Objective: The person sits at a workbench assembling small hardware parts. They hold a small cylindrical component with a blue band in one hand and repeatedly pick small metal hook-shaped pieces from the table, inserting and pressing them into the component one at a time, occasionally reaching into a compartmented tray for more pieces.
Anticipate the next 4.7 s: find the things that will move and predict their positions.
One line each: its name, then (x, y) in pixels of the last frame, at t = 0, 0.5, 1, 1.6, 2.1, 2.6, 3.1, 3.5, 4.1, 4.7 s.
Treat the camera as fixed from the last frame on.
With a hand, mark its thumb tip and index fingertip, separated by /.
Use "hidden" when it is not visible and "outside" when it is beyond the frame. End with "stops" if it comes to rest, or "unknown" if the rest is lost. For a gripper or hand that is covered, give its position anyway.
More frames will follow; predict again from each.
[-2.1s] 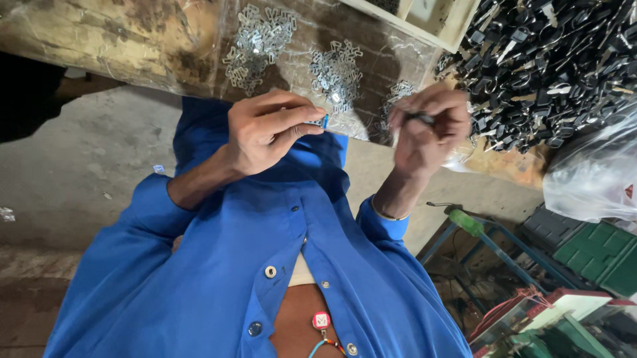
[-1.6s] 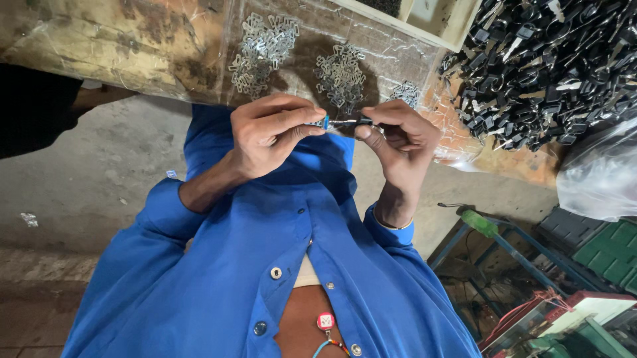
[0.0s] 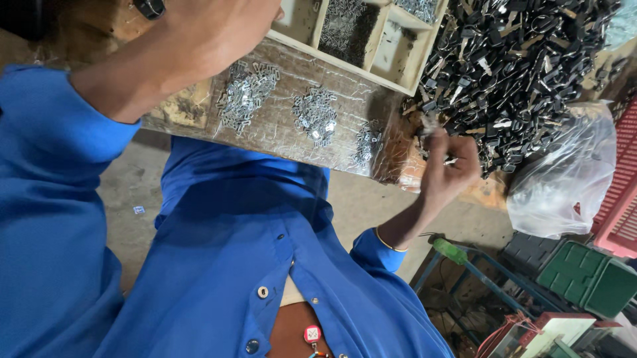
black-headed keys: (434, 129) (381, 96) (378, 89) stops
right hand: (439, 131)/(444, 141) (375, 102)/(386, 85) (355, 43)/(362, 34) (352, 29)/(358, 20) outside outside outside outside outside outside

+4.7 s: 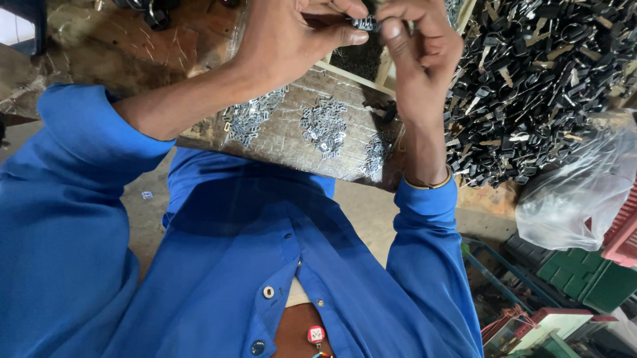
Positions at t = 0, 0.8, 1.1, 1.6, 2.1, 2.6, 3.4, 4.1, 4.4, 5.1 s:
right hand: (386, 23)/(386, 19) (356, 44)/(364, 19) (383, 16)/(392, 9) (376, 22)/(382, 21) (353, 41)/(362, 18) (385, 13)/(395, 14) (383, 25)/(382, 11) (389, 28)/(387, 13) (405, 89)/(408, 83) (340, 182)/(355, 172)

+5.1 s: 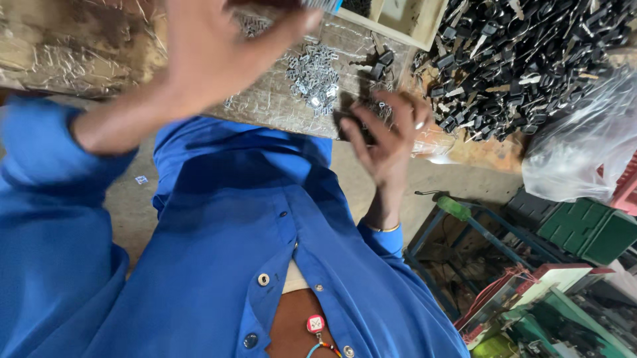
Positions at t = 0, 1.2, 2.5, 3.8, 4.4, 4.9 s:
small lock cylinder with blue band: hidden (301, 128) (286, 117) (275, 114) (291, 118) (295, 121)
right hand: (342, 123)/(357, 109) (312, 135)/(326, 125) (301, 122)/(308, 118) (303, 124)/(305, 113) (307, 126)/(308, 111) (302, 134)/(307, 122)

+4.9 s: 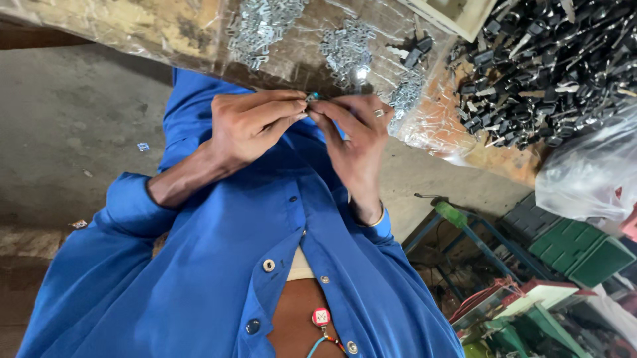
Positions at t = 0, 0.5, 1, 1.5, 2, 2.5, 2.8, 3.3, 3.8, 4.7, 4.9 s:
small lock cylinder with blue band: (311, 98) (311, 103) (312, 102) (311, 105) (307, 101) (312, 97) (302, 91) (257, 74) (301, 94) (314, 127) (318, 117)
left hand: (300, 112)/(300, 103) (303, 115)/(299, 98) (302, 114)/(302, 102) (302, 118)/(299, 104) (300, 111)/(293, 97) (294, 109)/(299, 97) (288, 105)/(287, 95) (254, 85)/(241, 75) (296, 106)/(289, 93) (309, 131)/(317, 119) (316, 125)/(321, 110)
right hand: (316, 113)/(323, 101) (343, 128)/(347, 127) (318, 113)/(327, 108) (363, 125)/(382, 115) (336, 129)/(342, 128) (314, 112)/(338, 106) (304, 108)/(310, 97) (290, 101)/(294, 92) (315, 105)/(328, 96) (325, 122)/(336, 112) (397, 62)/(418, 50)

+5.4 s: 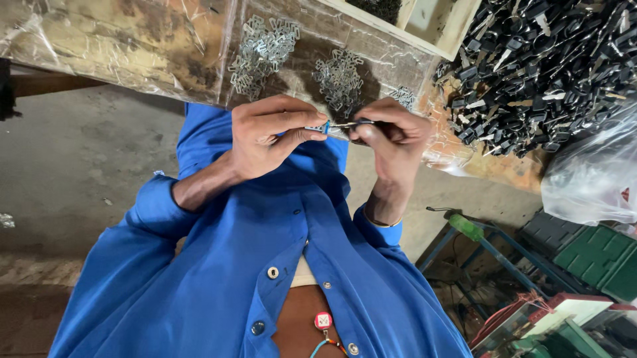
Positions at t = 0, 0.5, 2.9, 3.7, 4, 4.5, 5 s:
small lock cylinder with blue band: (320, 127) (327, 187) hidden hidden hidden hidden hidden
black-headed keys: (359, 124) (353, 177) hidden hidden hidden hidden hidden
left hand: (315, 130)/(321, 115) (313, 151)/(316, 133) outside outside outside outside outside
right hand: (367, 128)/(374, 113) (362, 178)/(355, 170) (393, 6)/outside outside outside outside outside

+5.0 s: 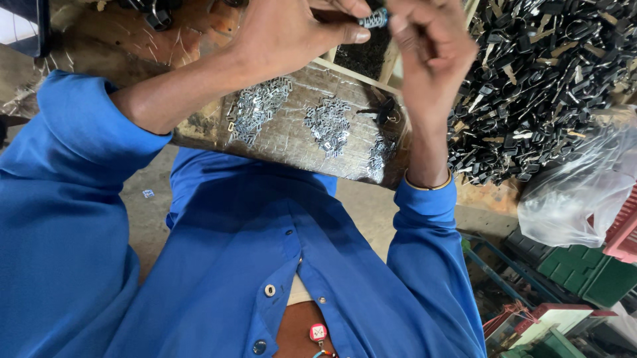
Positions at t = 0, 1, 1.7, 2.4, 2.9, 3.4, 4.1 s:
left hand: (359, 39)/(359, 16) (355, 35)/(357, 12) (358, 33)/(356, 14) (352, 29)/(359, 17) (352, 26)/(360, 9) (353, 28)/(359, 9) (354, 32)/(358, 17)
right hand: (388, 21)/(395, 7) (376, 24)/(379, 16) (392, 20)/(395, 6) (374, 28)/(378, 15) (359, 43)/(369, 30) (389, 19)/(392, 13) (375, 27)/(383, 15)

